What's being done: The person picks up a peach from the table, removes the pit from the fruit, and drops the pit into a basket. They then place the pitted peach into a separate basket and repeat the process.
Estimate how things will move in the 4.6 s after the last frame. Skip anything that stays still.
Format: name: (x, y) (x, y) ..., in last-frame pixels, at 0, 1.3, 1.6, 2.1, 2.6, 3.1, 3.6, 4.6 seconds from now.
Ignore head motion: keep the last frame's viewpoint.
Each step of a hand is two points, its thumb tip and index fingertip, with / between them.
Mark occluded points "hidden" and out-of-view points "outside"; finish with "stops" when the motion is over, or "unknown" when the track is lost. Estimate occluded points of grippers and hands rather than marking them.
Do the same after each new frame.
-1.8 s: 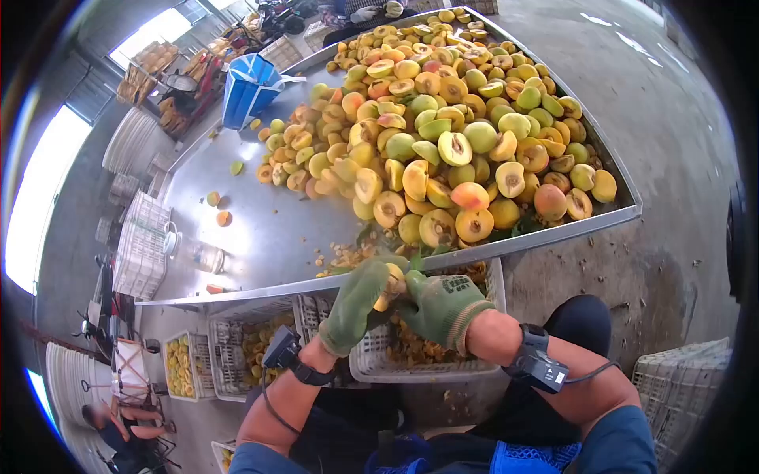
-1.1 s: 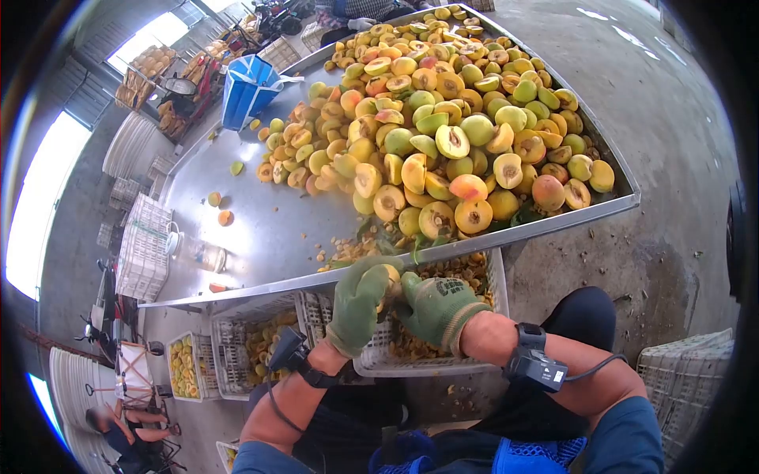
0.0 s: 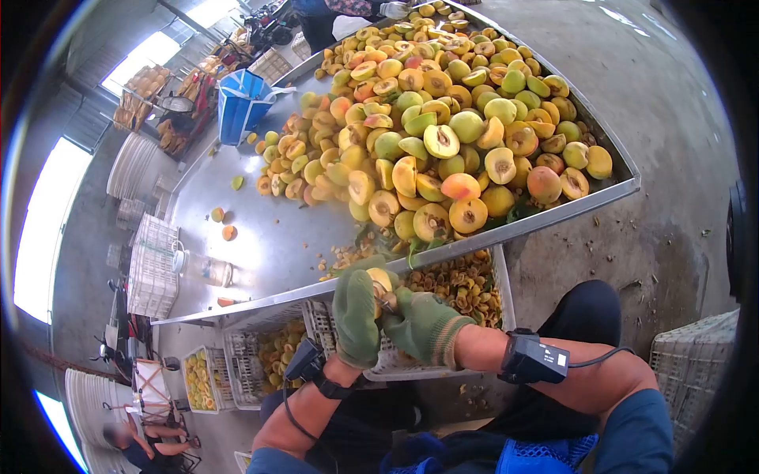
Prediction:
metal pitting knife: (389, 302) (390, 300) (385, 306) (387, 305) (391, 306) (390, 306) (393, 315) (403, 323)
left hand: (357, 277)/(381, 264) (364, 269)/(385, 260) (364, 266)/(387, 265) (374, 276)/(389, 269) (374, 279)/(382, 265) (376, 281)/(383, 267) (382, 292)/(396, 284) (397, 306)/(406, 288)
right hand: (383, 314)/(386, 307) (385, 311)/(386, 297) (390, 316)/(388, 298) (392, 318)/(394, 311) (386, 319)/(392, 314) (379, 331)/(389, 338) (386, 343)/(395, 352) (399, 350)/(405, 352)

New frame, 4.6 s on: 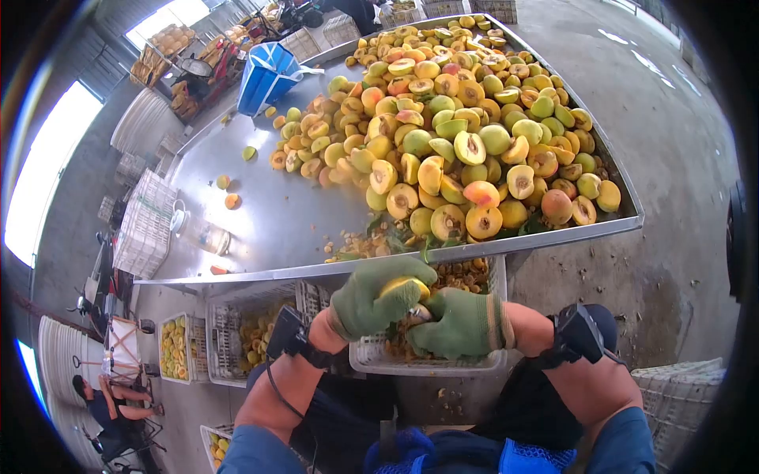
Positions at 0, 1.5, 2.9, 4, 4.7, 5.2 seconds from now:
metal pitting knife: (419, 313) hidden (444, 271) (408, 275) (412, 279) (414, 284)
yellow-green peach half: (404, 289) (365, 340) hidden hidden hidden hidden
yellow peach half: (383, 177) (383, 177) (383, 171) (387, 262) (396, 262) (402, 272)
left hand: (419, 294)/(427, 278) (334, 334)/(371, 308) (398, 176)/(368, 177) (364, 241)/(393, 233) (389, 249)/(396, 238) (374, 245)/(400, 245)
right hand: (412, 338)/(414, 342) (378, 378)/(396, 405) (435, 292)/(445, 299) (410, 291)/(418, 277) (402, 295)/(410, 281) (413, 299)/(422, 278)

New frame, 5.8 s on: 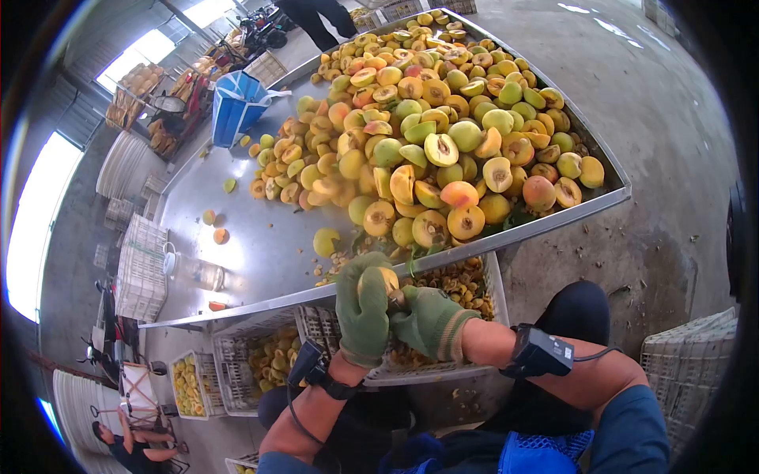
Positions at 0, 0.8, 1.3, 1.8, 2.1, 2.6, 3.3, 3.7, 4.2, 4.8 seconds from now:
metal pitting knife: (397, 300) (403, 311) (407, 316) (419, 330) (432, 344) hidden hidden hidden (421, 363) (405, 363)
yellow peach half: (382, 287) (387, 297) (395, 302) (404, 313) (417, 329) (427, 354) (423, 363) (422, 368) (413, 355) (389, 348)
left hand: (374, 273)/(379, 262) (381, 290)/(389, 276) (381, 296)/(392, 281) (411, 321)/(407, 299) (424, 338)/(425, 312) (439, 361)/(438, 332) (420, 360)/(431, 343) (429, 373)/(431, 345) (396, 348)/(422, 329) (356, 328)/(400, 315)
right hand: (386, 320)/(389, 314) (399, 336)/(405, 345) (404, 343)/(408, 346) (417, 359)/(423, 367) (432, 377)/(442, 381) (439, 384)/(457, 388) (433, 397)/(439, 397) (429, 396)/(432, 399) (424, 391)/(432, 395) (397, 388)/(397, 393)

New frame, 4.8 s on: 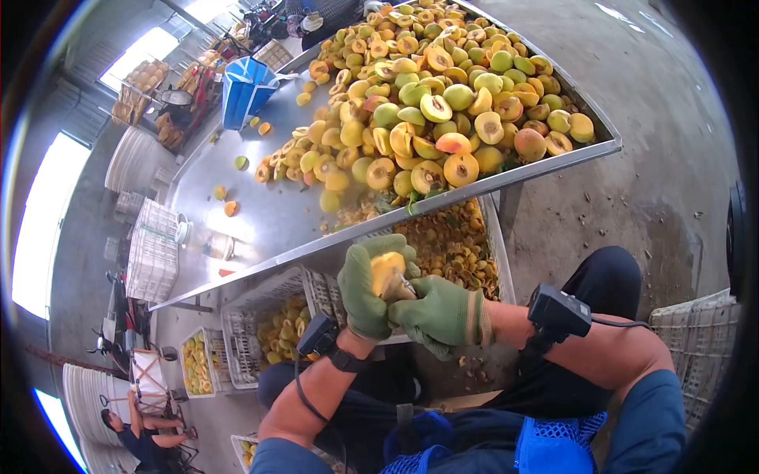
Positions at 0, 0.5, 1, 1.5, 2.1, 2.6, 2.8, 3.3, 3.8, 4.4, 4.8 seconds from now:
metal pitting knife: (402, 289) (403, 275) (404, 276) (411, 283) hidden hidden hidden (419, 288) (419, 287) (420, 287) hidden
yellow peach half: (387, 274) (399, 255) (402, 253) (407, 258) (426, 270) (422, 279) (420, 280) (415, 272) (426, 278) (416, 268) (434, 264)
left hand: (354, 250)/(397, 243) (377, 232)/(399, 231) (379, 233)/(400, 231) (387, 243)/(406, 236) (423, 263)/(432, 258) (431, 274)/(435, 264) (429, 274)/(434, 263) (395, 246)/(428, 252) (425, 265)/(429, 261) (404, 245)/(428, 248) (427, 242)/(430, 240)
right hand: (394, 314)/(395, 323) (403, 296)/(402, 282) (398, 291)/(413, 283) (411, 303)/(418, 291) (433, 317)/(424, 306) (433, 318)/(424, 315) (432, 319)/(420, 313) (424, 319)/(432, 326) (418, 331)/(419, 329) (421, 319)/(422, 324) (422, 303)/(424, 301)

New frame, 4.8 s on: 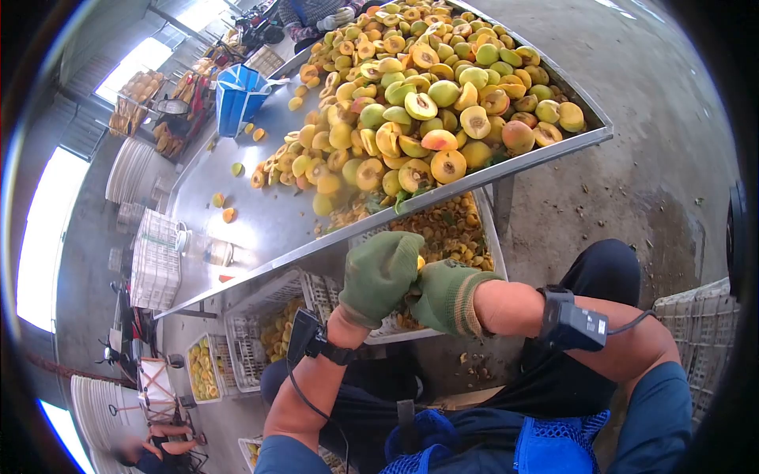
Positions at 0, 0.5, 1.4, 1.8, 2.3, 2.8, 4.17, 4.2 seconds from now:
metal pitting knife: hidden hidden (404, 268) (405, 264) (399, 266) (413, 262) (404, 225) (409, 221)
yellow peach half: (419, 263) (417, 251) (362, 244) (326, 289) hidden hidden hidden hidden
green-skinned peach half: (323, 204) (323, 204) (323, 204) (323, 204) (323, 204) hidden (380, 230) (383, 229)
left hand: (410, 241)/(415, 239) (408, 231)/(414, 232) (332, 216)/(375, 219) (313, 259)/(334, 272) (300, 228)/(294, 225) (330, 199)/(317, 190) (358, 233)/(368, 202) (363, 237)/(370, 204)
right hand: (409, 302)/(413, 299) (422, 294)/(420, 284) (410, 275)/(436, 281) (406, 256)/(448, 282) (406, 284)/(424, 274) (408, 251)/(425, 284) (390, 244)/(402, 250) (392, 243)/(403, 247)

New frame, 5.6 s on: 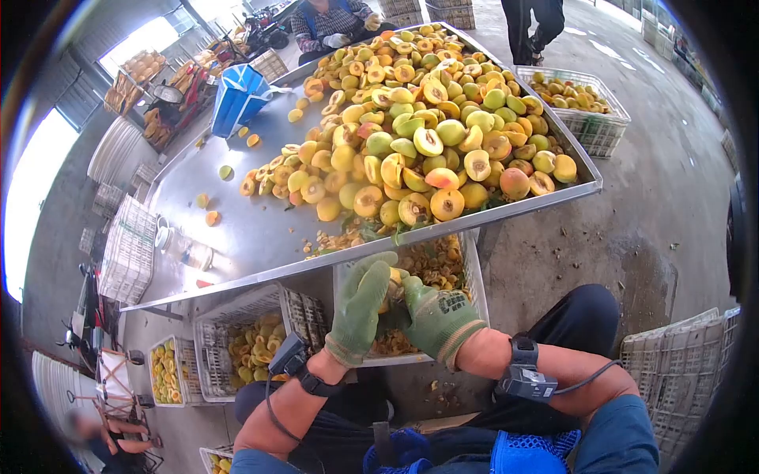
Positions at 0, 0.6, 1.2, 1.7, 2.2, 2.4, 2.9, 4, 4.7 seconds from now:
metal pitting knife: (400, 293) (408, 299) (418, 307) (411, 313) (407, 311) (401, 313) hidden (407, 260) (385, 253)
green-skinned peach half: (393, 286) (393, 280) (402, 295) (397, 297) (398, 292) (397, 300) (386, 302) hidden hidden
orange-yellow peach half: (328, 209) (328, 209) (328, 209) (328, 209) (328, 209) (328, 209) (328, 209) (312, 185) (374, 249)
left hand: (377, 267)/(393, 260) (384, 275)/(387, 262) (407, 294)/(408, 265) (400, 290)/(414, 272) (381, 285)/(395, 262) (378, 290)/(397, 266) (359, 302)/(385, 280) (331, 197)/(331, 200) (368, 239)/(386, 233)
right hand: (398, 315)/(407, 290) (394, 317)/(407, 308) (413, 332)/(428, 347) (402, 340)/(415, 349) (394, 335)/(399, 352) (400, 333)/(400, 356) (388, 333)/(386, 361) (402, 280)/(411, 296) (383, 264)/(395, 259)

